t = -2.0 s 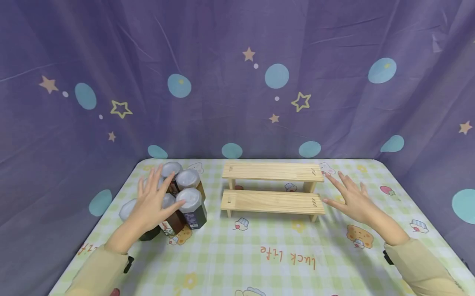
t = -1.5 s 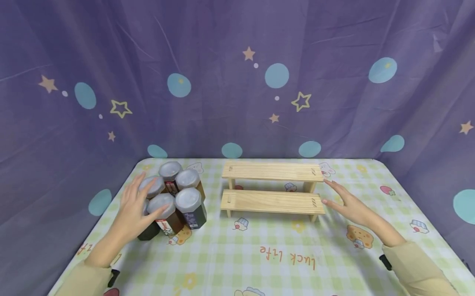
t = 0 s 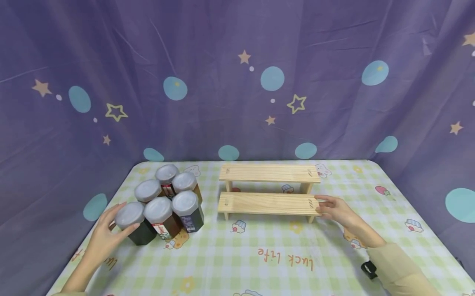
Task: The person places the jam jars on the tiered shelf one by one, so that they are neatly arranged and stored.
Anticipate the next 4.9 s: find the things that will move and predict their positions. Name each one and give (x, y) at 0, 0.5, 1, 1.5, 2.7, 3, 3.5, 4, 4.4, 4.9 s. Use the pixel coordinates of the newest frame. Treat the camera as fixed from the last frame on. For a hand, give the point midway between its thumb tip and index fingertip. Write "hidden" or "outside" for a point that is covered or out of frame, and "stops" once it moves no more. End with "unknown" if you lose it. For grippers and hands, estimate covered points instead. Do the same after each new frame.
dark jam jar with grey lid: (137, 224) (137, 223) (137, 222) (133, 224) (110, 207) (105, 196) (121, 177) (158, 166) (181, 162) (208, 158)
left hand: (126, 213) (127, 214) (129, 215) (124, 217) (96, 196) (92, 184) (111, 166) (149, 154) (174, 149) (203, 146)

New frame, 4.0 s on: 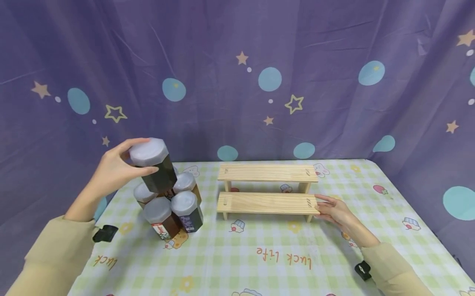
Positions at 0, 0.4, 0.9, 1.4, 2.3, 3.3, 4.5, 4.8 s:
dark jam jar with grey lid: (154, 165) (178, 161) (206, 157) (237, 155) (269, 155) (295, 157) stops
left hand: (148, 155) (173, 150) (201, 147) (234, 145) (267, 144) (294, 146) (297, 147) (294, 145)

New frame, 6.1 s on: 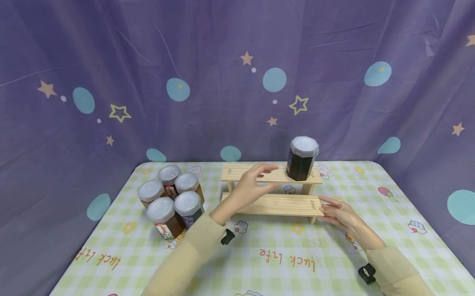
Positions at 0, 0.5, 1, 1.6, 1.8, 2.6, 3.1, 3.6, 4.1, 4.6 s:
left hand: (274, 176) (246, 189) (217, 194) (194, 200) (186, 202) (165, 209) (158, 209) stops

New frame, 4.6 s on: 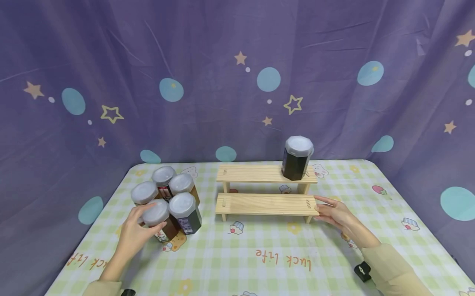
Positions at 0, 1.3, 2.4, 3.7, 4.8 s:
red jam jar with grey lid: (160, 220) (149, 208) (152, 186) (207, 167) (252, 160)
left hand: (155, 213) (141, 202) (146, 174) (204, 156) (252, 150)

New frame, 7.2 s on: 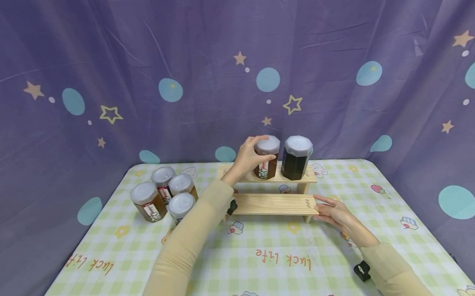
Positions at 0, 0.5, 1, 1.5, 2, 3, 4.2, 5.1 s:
left hand: (267, 146) (262, 146) (253, 155) (240, 168) (217, 179) (190, 196) (177, 206) (181, 207)

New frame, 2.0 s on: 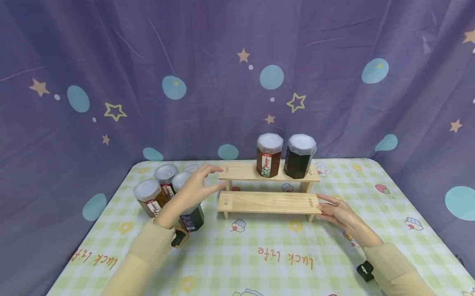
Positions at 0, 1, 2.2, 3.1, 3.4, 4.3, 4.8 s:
dark jam jar with purple label: (190, 215) (190, 215) (190, 215) (190, 209) (190, 209) (192, 210) (193, 205)
left hand: (220, 177) (192, 194) (180, 204) (183, 204) (183, 204) (184, 204) (184, 199)

